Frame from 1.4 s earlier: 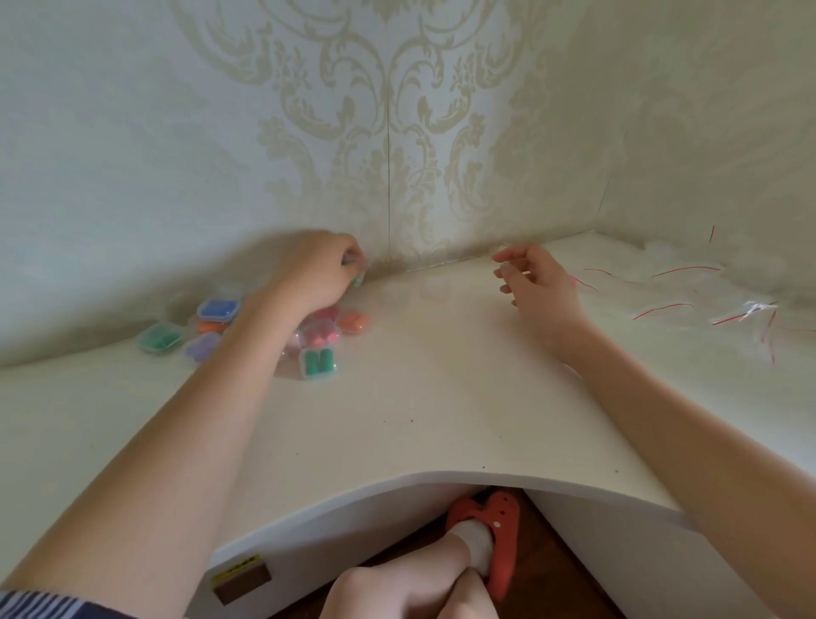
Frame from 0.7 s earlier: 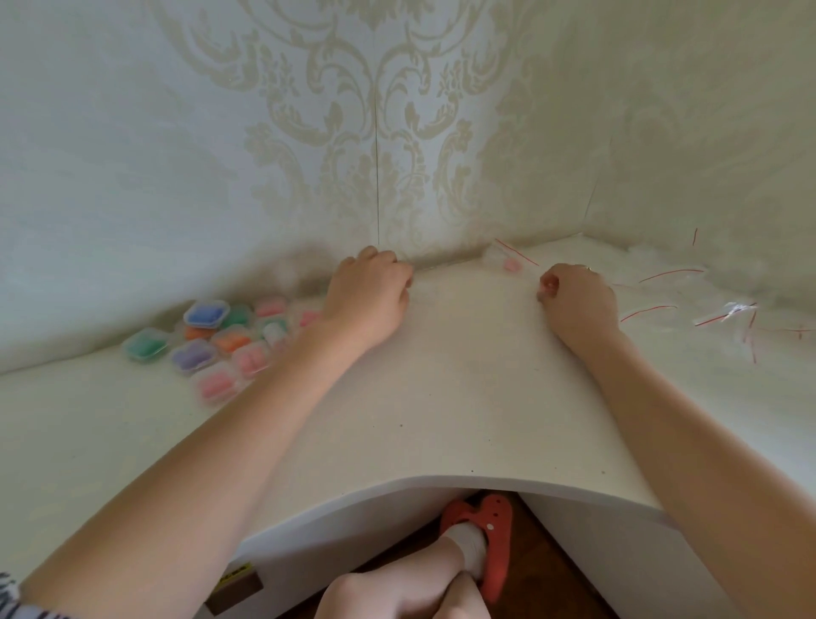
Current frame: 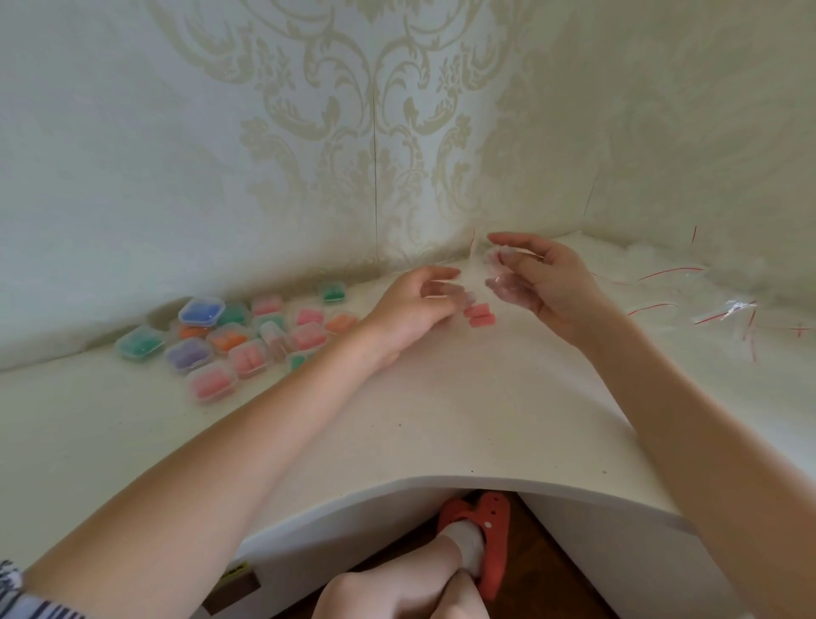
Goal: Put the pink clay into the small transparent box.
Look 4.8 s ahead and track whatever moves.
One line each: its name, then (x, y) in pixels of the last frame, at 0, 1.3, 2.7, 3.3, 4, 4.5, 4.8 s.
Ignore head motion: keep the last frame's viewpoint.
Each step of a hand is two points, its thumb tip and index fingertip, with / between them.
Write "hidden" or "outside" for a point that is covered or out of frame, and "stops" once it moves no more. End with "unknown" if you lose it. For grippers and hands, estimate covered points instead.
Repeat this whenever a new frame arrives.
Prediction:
clear zip bag with red stripe: (479, 283) (457, 287) (448, 285) (448, 271) (440, 282) (446, 279) (446, 278)
pair of pink clay pieces: (479, 315) (461, 307) hidden (435, 259) (436, 288) (447, 284) (449, 286)
left hand: (473, 297)/(463, 279) (446, 257)/(446, 283) (439, 259)/(428, 279) (416, 255)/(421, 266) (433, 277)/(431, 276) (428, 279)/(424, 278) (428, 271)/(426, 274)
right hand: (501, 253)/(492, 241) (453, 273)/(463, 290) (473, 291)/(454, 289) (469, 294)/(445, 235) (439, 288)/(431, 305) (438, 284)/(443, 297) (446, 286)/(454, 292)

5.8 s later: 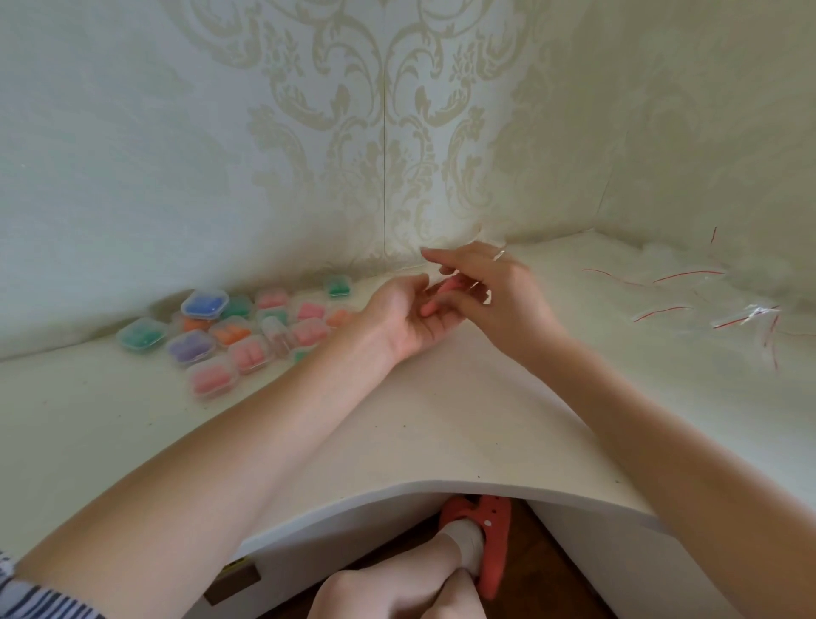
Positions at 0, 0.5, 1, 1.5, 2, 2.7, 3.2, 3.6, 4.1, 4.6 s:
clear zip bag with red stripe: (453, 262) (465, 279) (672, 296) (704, 304) stops
small transparent hinged box: hidden hidden hidden hidden (447, 296) (462, 280) (466, 281) (479, 294) (431, 269) (430, 265)
left hand: (430, 277)/(460, 278) (447, 263)/(463, 285) (410, 300)/(387, 274) (416, 298)/(398, 271) (474, 307)/(457, 252) (475, 295)/(462, 258) (469, 295)/(460, 278) (472, 295)/(498, 307) (425, 257)/(455, 264) (428, 256)/(447, 263)
right hand: (449, 292)/(426, 255) (470, 280)/(466, 278) (632, 293)/(623, 291) (530, 269)/(522, 261) (454, 305)/(456, 281) (465, 281)/(461, 277) (475, 273)/(482, 262) (491, 255)/(475, 254) (437, 308)/(427, 295) (438, 294)/(446, 291)

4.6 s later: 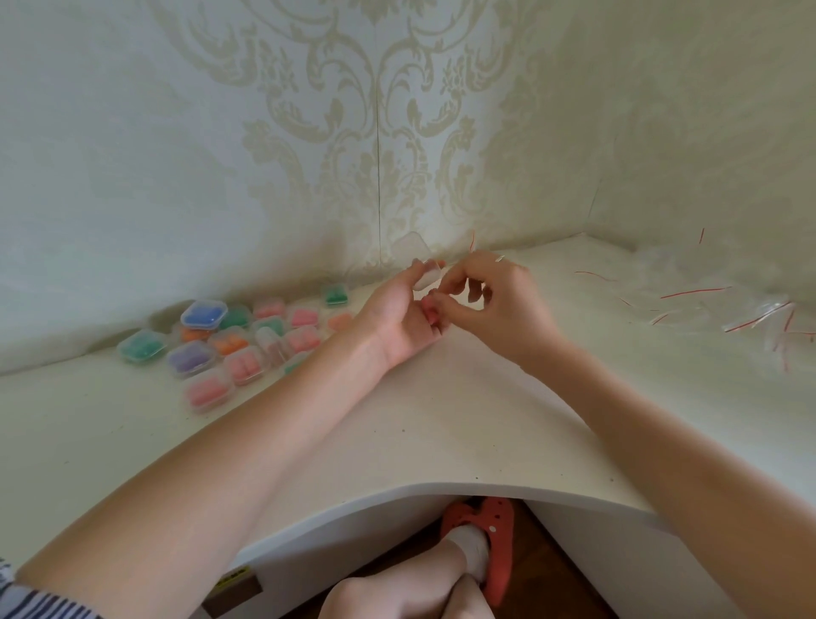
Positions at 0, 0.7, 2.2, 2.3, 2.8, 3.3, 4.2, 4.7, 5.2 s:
clear zip bag with red stripe: (487, 253) (487, 253) (487, 253) (487, 253) (487, 253) (487, 253) (481, 239) (444, 252) (419, 278)
pair of pink clay pieces: (431, 310) (448, 299) (443, 293) (444, 295) (435, 300) hidden hidden hidden hidden
small transparent hinged box: (425, 272) (455, 302) (443, 293) (444, 294) (435, 300) hidden hidden hidden hidden
left hand: (423, 263)/(441, 269) (448, 260)/(477, 288) (434, 282)/(462, 285) (431, 280)/(469, 286) (443, 299)/(445, 283) (378, 256)/(383, 268) (381, 269)/(383, 275) (447, 265)/(442, 268) (425, 270)/(433, 275)
right hand: (433, 300)/(441, 297) (454, 283)/(454, 283) (456, 283)/(441, 276) (466, 265)/(449, 251) (468, 266)/(450, 293) (545, 248)/(526, 272) (482, 278)/(489, 276) (473, 279)/(457, 264) (477, 270)/(454, 252)

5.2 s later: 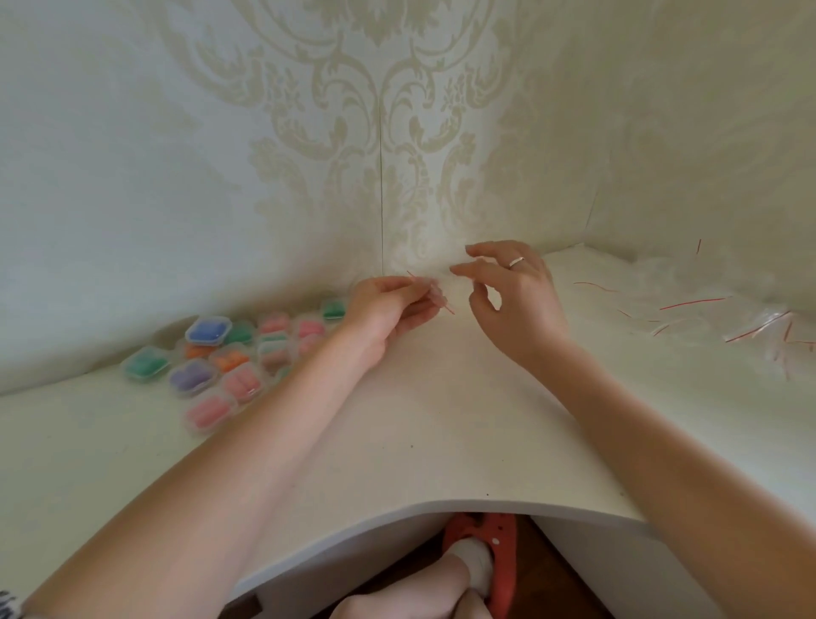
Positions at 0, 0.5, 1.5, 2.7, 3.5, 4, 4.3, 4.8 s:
clear zip bag with red stripe: (431, 296) (440, 294) (456, 308) (450, 283) (451, 281) (438, 276) (394, 264) (396, 254)
pair of pink clay pieces: hidden hidden (457, 319) (442, 280) (441, 281) (439, 282) (464, 253) (412, 300)
left hand: (429, 284)/(437, 288) (445, 279)/(437, 293) (438, 279)/(432, 309) (446, 279)/(430, 282) (421, 278)/(403, 272) (403, 270)/(407, 274) (366, 272)/(377, 278) (413, 296)/(424, 288)
right hand: (481, 283)/(457, 265) (447, 290)/(445, 273) (483, 276)/(487, 289) (439, 273)/(425, 254) (441, 285)/(439, 281) (440, 286)/(435, 284) (463, 256)/(459, 248) (436, 296)/(424, 254)

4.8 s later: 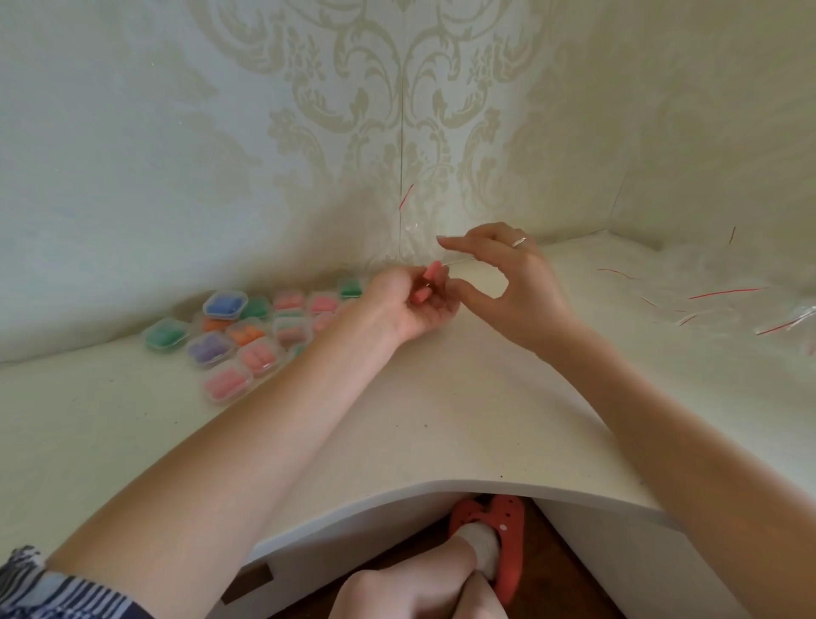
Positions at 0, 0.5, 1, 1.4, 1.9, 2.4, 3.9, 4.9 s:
clear zip bag with red stripe: (414, 232) (537, 267) (695, 270) (662, 285) stops
pair of pink clay pieces: (428, 281) (445, 282) (529, 279) (384, 273) (379, 280) (373, 288) (378, 294) (394, 287)
small transparent hinged box: hidden hidden hidden hidden (423, 252) (393, 256) (366, 255) (408, 249)
left hand: (429, 277)/(441, 268) (438, 249)/(445, 270) (528, 245)/(535, 275) (380, 275)/(389, 268) (380, 244)/(395, 266) (388, 234)/(393, 276) (351, 246)/(392, 263) (403, 239)/(411, 273)
right hand: (454, 276)/(443, 233) (521, 265)/(510, 264) (656, 280)/(660, 280) (439, 291)/(429, 258) (412, 262)/(415, 236) (391, 253)/(388, 239) (377, 297)/(377, 292) (403, 248)/(429, 235)

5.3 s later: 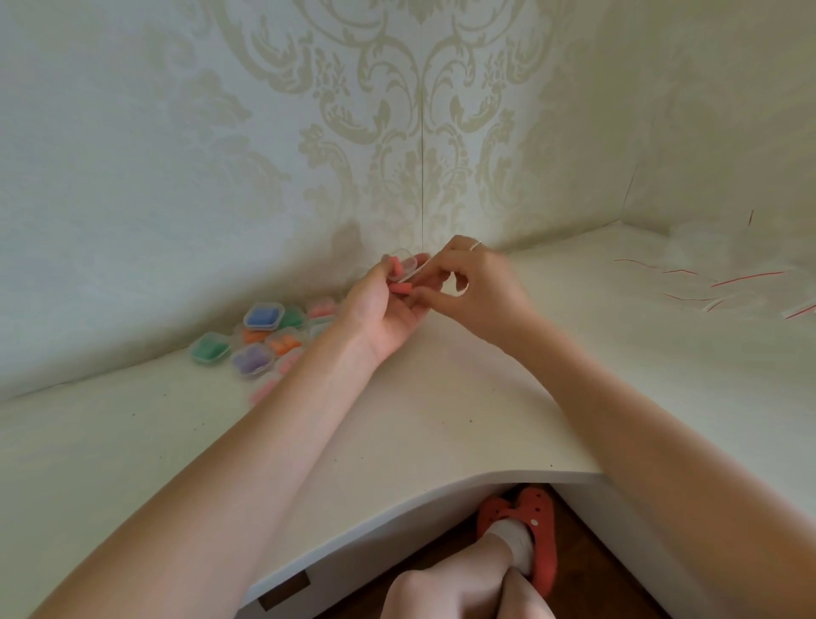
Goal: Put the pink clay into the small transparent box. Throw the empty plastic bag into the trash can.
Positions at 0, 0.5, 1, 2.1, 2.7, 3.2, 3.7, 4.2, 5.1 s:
pair of pink clay pieces: (399, 281) (423, 264) (420, 270) (432, 278) (429, 280) (427, 271) (417, 312) hidden hidden
small transparent hinged box: (404, 264) (402, 266) (417, 276) (432, 276) (427, 277) (426, 268) (417, 312) hidden hidden
bunch of small boxes of colored clay: (273, 342) (273, 342) (273, 342) (273, 342) (273, 342) (273, 342) (273, 342) (309, 332) (398, 305)
left hand: (401, 264)/(426, 261) (406, 273)/(414, 260) (416, 282)/(424, 273) (404, 257)/(436, 275) (435, 280)/(446, 280) (415, 245)/(406, 248) (306, 239)/(307, 254) (368, 323)/(319, 288) (376, 292)/(331, 292)
right hand: (411, 290)/(413, 285) (436, 263)/(455, 260) (440, 259)/(436, 261) (457, 226)/(446, 214) (437, 260)/(432, 249) (422, 264)/(421, 252) (424, 258)/(406, 260) (361, 291)/(361, 286) (438, 261)/(432, 258)

